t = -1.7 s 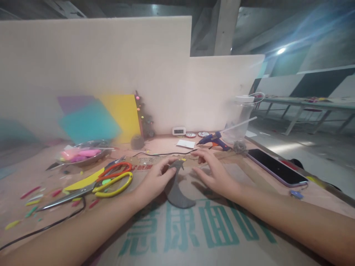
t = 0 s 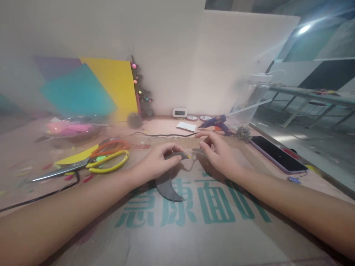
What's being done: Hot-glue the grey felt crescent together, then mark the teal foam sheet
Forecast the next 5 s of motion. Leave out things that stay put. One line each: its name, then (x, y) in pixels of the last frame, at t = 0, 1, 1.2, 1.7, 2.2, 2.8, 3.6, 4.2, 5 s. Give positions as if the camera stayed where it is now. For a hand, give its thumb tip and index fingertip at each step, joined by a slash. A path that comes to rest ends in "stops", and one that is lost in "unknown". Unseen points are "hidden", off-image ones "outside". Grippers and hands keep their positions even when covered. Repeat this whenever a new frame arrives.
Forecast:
grey felt crescent with twine loop: (164, 184) (182, 161) (183, 163) (180, 165) (179, 168) (172, 138) (164, 135) (167, 135) (161, 131)
left hand: (180, 156)/(184, 155) (176, 158)/(184, 158) (180, 162)/(185, 159) (180, 162)/(188, 160) (180, 162)/(186, 163) (187, 172)/(185, 170) (181, 149)/(175, 161) (183, 149)/(176, 160) (175, 141)/(172, 150)
right hand: (202, 142)/(197, 140) (197, 164)/(197, 167) (196, 168)/(196, 170) (198, 164)/(197, 167) (200, 148)/(192, 143) (192, 152)/(192, 158) (189, 158)/(189, 162) (190, 155)/(190, 162) (220, 129)/(225, 119)

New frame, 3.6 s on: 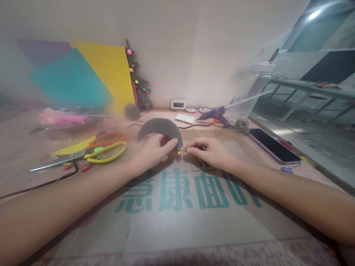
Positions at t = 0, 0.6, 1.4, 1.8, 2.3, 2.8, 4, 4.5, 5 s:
grey felt crescent with twine loop: (163, 126) (165, 126) (159, 123) (158, 123) (153, 119) stops
blue hot glue gun: (214, 114) (214, 114) (214, 115) (222, 109) (210, 124) (203, 130) (202, 137) stops
left hand: (179, 140)/(174, 152) (181, 140)/(174, 151) (173, 133)/(170, 141) (173, 132)/(170, 141) (167, 126)/(166, 134) (165, 125)/(165, 132) (166, 125)/(164, 132) (167, 124)/(165, 134) (166, 124)/(165, 136)
right hand: (187, 149)/(187, 153) (188, 146)/(188, 153) (219, 121)/(224, 111) (223, 118)/(224, 113) (201, 128)/(199, 131) (197, 135)/(197, 134) (196, 142)/(196, 139) (195, 144)/(197, 143) (195, 144)/(198, 142)

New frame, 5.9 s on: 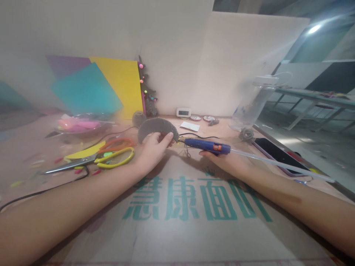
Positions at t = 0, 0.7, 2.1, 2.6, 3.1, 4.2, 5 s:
grey felt crescent with twine loop: (159, 126) (159, 126) (164, 129) (164, 129) (168, 131) (169, 132) (174, 135)
blue hot glue gun: (207, 146) (208, 144) (212, 122) stops
left hand: (172, 133)/(171, 143) (173, 133)/(171, 144) (177, 138)/(173, 146) (178, 139)/(175, 147) (182, 142)/(177, 152) (183, 144)/(177, 155) (187, 150)/(180, 161)
right hand: (200, 151)/(207, 152) (200, 149)/(206, 150) (218, 131)/(216, 124) (228, 121)/(230, 124) (194, 159)/(186, 137) (192, 156)/(191, 157) (192, 156)/(191, 158)

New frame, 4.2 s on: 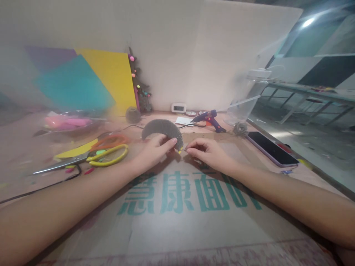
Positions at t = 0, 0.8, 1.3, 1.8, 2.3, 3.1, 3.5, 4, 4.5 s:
grey felt crescent with twine loop: (164, 127) (168, 130) (174, 126) stops
left hand: (178, 139)/(172, 151) (181, 146)/(175, 156) (186, 155)/(178, 150) (184, 156)/(186, 145) (184, 156)/(185, 145) (183, 156)/(186, 146) (183, 154)/(185, 144) (183, 154)/(186, 145) (183, 151)/(186, 145)
right hand: (186, 150)/(186, 152) (186, 150)/(186, 153) (187, 147)/(189, 153) (188, 145)/(195, 157) (185, 157)/(189, 156) stops

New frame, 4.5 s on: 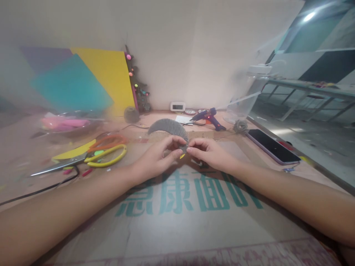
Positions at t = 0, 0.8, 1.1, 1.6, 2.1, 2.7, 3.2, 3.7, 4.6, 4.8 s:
grey felt crescent with twine loop: (170, 126) (169, 125) (169, 125) (178, 131) (185, 135) (170, 131) (162, 119) (162, 120) (153, 118) (154, 122)
blue hot glue gun: (206, 115) (206, 115) (206, 115) (206, 115) (206, 115) (206, 115) (206, 115) (206, 118) (207, 124) (202, 136)
left hand: (182, 150)/(185, 144) (182, 151)/(184, 144) (182, 150)/(184, 144) (181, 148)/(178, 147) (182, 153)/(185, 135) (175, 138)/(176, 139) (170, 132)/(168, 133) (171, 133)/(168, 135) (165, 128)/(163, 129) (164, 126)/(162, 133)
right hand: (186, 149)/(190, 155) (185, 154)/(188, 156) (186, 150)/(188, 156) (186, 148)/(189, 157) (183, 153)/(185, 153) (186, 150)/(184, 150) (206, 122)/(212, 131) unknown

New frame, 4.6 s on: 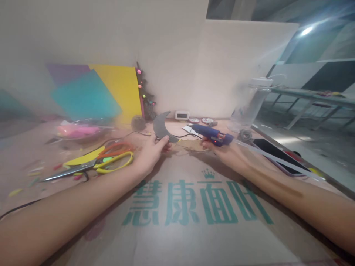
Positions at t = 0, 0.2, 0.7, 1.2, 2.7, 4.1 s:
blue hot glue gun: (211, 134) (207, 145) (207, 147) (206, 147) hidden (205, 144)
right hand: (204, 141)/(204, 143) (200, 151)/(204, 152) (198, 151)/(198, 148) (197, 152)/(197, 148) unknown

